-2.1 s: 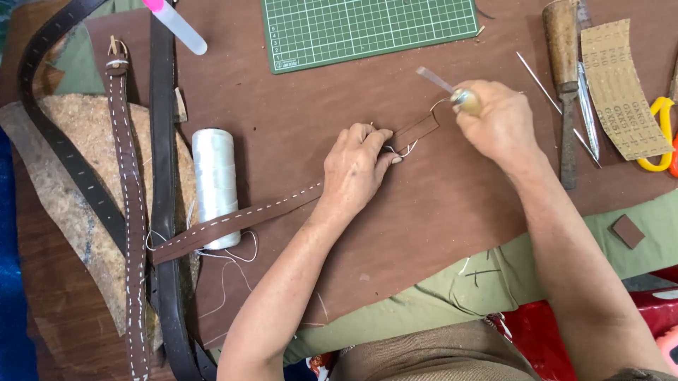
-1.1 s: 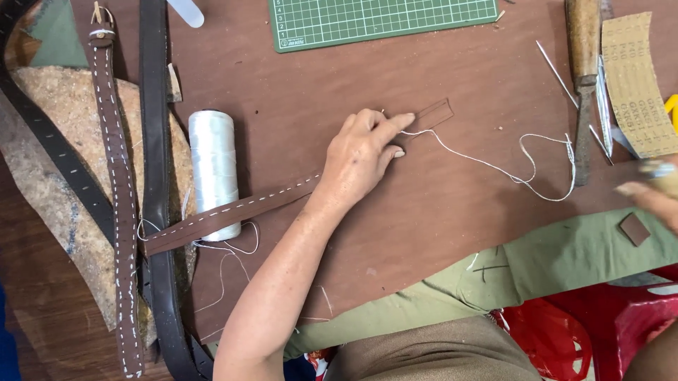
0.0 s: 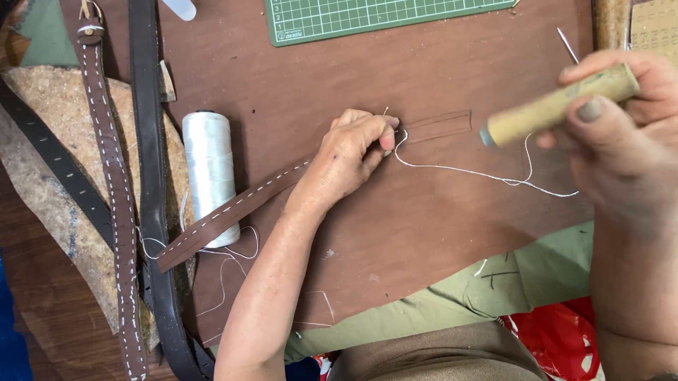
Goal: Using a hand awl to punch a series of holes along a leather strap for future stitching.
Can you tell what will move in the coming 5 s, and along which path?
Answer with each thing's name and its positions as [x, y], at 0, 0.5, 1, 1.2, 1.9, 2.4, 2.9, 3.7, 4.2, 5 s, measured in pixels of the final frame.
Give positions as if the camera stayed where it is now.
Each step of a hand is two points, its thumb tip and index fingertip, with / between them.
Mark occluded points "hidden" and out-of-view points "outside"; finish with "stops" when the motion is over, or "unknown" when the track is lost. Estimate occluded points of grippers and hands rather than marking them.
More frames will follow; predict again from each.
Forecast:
wooden-handled awl: [546, 111] [474, 88] [473, 86] [473, 86] [467, 91] [453, 90] [417, 108] [427, 109] [433, 112] [461, 101]
chisel with worn wooden handle: [611, 37] [611, 37] [611, 37] [611, 37] [611, 37] [611, 37] [630, 39] [668, 43] [614, 102] [630, 92]
partly stitched brown leather strap: [297, 174] [295, 172] [295, 172] [295, 173] [295, 174] [308, 166] [313, 174] [306, 178] [307, 178] [301, 174]
left hand: [371, 151]/[383, 153] [370, 153]/[380, 140] [371, 153]/[382, 138] [373, 153]/[383, 138] [374, 154]/[384, 139] [430, 148]/[410, 94] [434, 126]/[430, 112] [442, 130]/[436, 113] [444, 132]/[439, 115] [408, 133]/[400, 121]
right hand: [574, 106]/[569, 79] [479, 67]/[498, 62] [477, 63]/[496, 61] [477, 63]/[496, 60] [466, 72]/[487, 69] [424, 100]/[439, 84] [539, 55]/[581, 12] [607, 47]/outside [550, 116]/[585, 32] [458, 95]/[467, 88]

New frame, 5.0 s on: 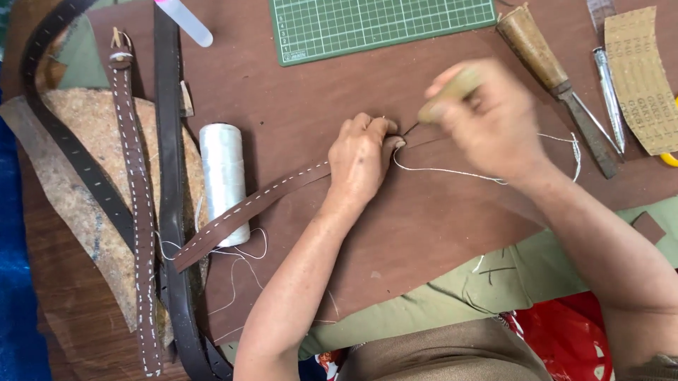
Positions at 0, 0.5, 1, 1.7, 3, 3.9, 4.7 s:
wooden-handled awl: [443, 103] [525, 45] [478, 93] [466, 96] [432, 104] [425, 115] [454, 93]
chisel with worn wooden handle: [559, 87] [559, 87] [559, 87] [559, 87] [540, 54] [529, 76] [595, 62]
left hand: [402, 137]/[394, 126] [394, 142]/[389, 139] [395, 147]/[384, 144] [396, 147]/[384, 144] [432, 126]/[428, 122] [429, 129]/[427, 112] [408, 141]/[399, 136]
right hand: [440, 97]/[448, 91] [583, 23]/[588, 26] [494, 70]/[502, 66] [479, 73]/[487, 69] [494, 80]/[528, 35] [522, 104]/[528, 34] [432, 111]/[435, 106]

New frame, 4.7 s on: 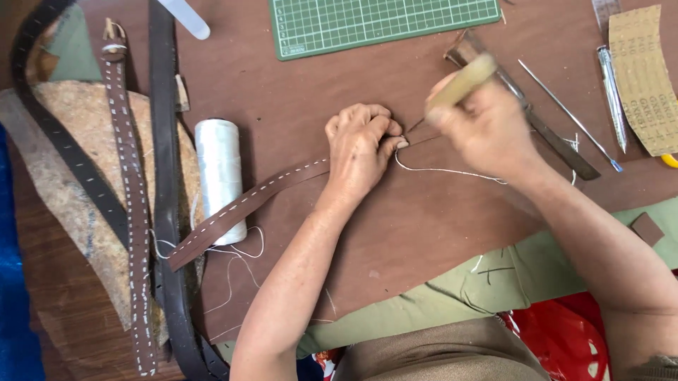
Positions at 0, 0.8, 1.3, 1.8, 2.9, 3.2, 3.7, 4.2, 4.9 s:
wooden-handled awl: [453, 91] [496, 80] [482, 86] [483, 86] [445, 110] [431, 102] [426, 103] [437, 113] [443, 107]
chisel with worn wooden handle: [519, 104] [519, 104] [519, 104] [519, 104] [519, 104] [593, 35] [588, 49] [529, 89] [540, 98]
left hand: [407, 139]/[397, 134] [402, 140]/[392, 140] [402, 141]/[394, 140] [403, 141]/[394, 141] [430, 127]/[432, 94] [432, 125]/[425, 115] [429, 126]/[424, 110] [434, 128]/[434, 113] [425, 140]/[416, 119]
right hand: [431, 109]/[434, 105] [476, 81]/[489, 80] [466, 86]/[476, 86] [467, 87]/[479, 87] [420, 123]/[444, 122] [552, 49]/[593, 18] [566, 60]/[598, 34] [530, 112]/[542, 47] [423, 128]/[425, 100]

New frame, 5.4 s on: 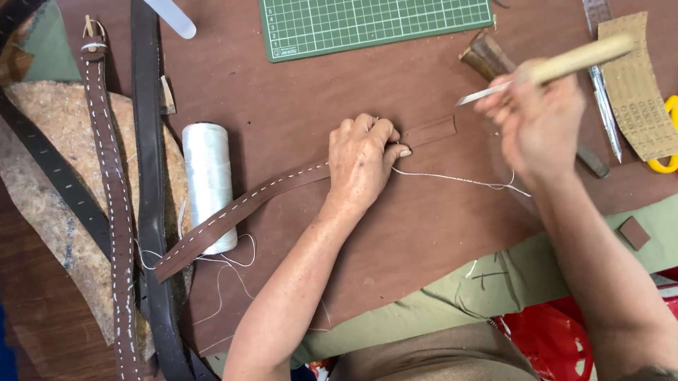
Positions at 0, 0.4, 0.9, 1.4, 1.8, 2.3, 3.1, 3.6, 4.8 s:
wooden-handled awl: [553, 69] [490, 96] [489, 95] [485, 98] [484, 99] [458, 101] [436, 102] [434, 112] [494, 81]
chisel with worn wooden handle: [506, 74] [506, 74] [506, 74] [506, 74] [506, 74] [506, 74] [529, 88] [517, 97] [563, 87]
left hand: [402, 152]/[392, 141] [403, 152]/[390, 141] [403, 151]/[390, 141] [403, 152]/[391, 141] [402, 152]/[391, 140] [425, 149]/[406, 103] [453, 121]/[447, 101] [456, 124]/[443, 113] [405, 150]/[400, 131]
right hand: [513, 68]/[516, 70] [450, 107]/[460, 95] [447, 105]/[458, 95] [443, 109]/[454, 98] [442, 112]/[452, 100] [421, 123]/[433, 104] [508, 97]/[534, 77] [506, 124]/[515, 47] [456, 88]/[456, 91]

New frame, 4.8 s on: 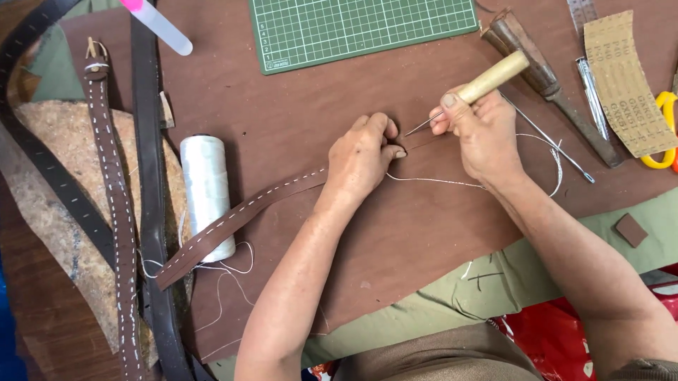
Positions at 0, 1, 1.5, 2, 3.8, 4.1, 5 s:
wooden-handled awl: [479, 87] [480, 98] [477, 99] [471, 98] [419, 115] [428, 111] [536, 67]
chisel with worn wooden handle: [550, 90] [550, 90] [550, 90] [550, 90] [525, 109] [538, 85] [537, 107]
left hand: [397, 155]/[391, 137] [398, 156]/[390, 138] [399, 155]/[391, 139] [399, 155]/[391, 140] [442, 129]/[424, 125] [446, 126]/[437, 103] [404, 150]/[399, 134]
right hand: [443, 94]/[443, 97] [446, 106]/[450, 99] [441, 107]/[447, 99] [435, 109]/[443, 98] [505, 133]/[511, 60] [519, 86]/[537, 57] [495, 73]/[497, 78]

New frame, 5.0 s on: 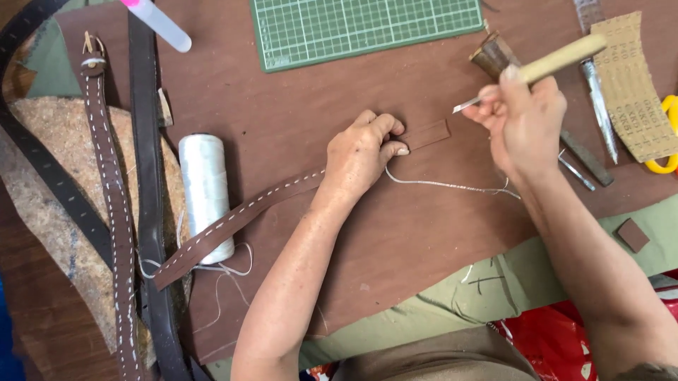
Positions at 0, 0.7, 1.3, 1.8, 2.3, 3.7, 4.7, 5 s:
wooden-handled awl: [538, 70] [492, 97] [490, 100] [471, 114] [443, 118] [438, 112] [484, 84] [504, 80]
chisel with worn wooden handle: [514, 79] [514, 79] [514, 79] [514, 79] [514, 79] [517, 87] [541, 111] [541, 111]
left hand: [403, 151]/[399, 135] [402, 153]/[397, 136] [402, 152]/[397, 135] [400, 152]/[397, 133] [459, 135]/[464, 85] [454, 131]/[448, 103] [407, 150]/[402, 132] [408, 152]/[403, 134]
right hand: [497, 74]/[499, 80] [451, 109]/[459, 98] [449, 112]/[457, 101] [433, 126]/[444, 111] [424, 134]/[430, 129] [496, 107]/[506, 72] [441, 105]/[443, 112] [451, 102]/[453, 111]

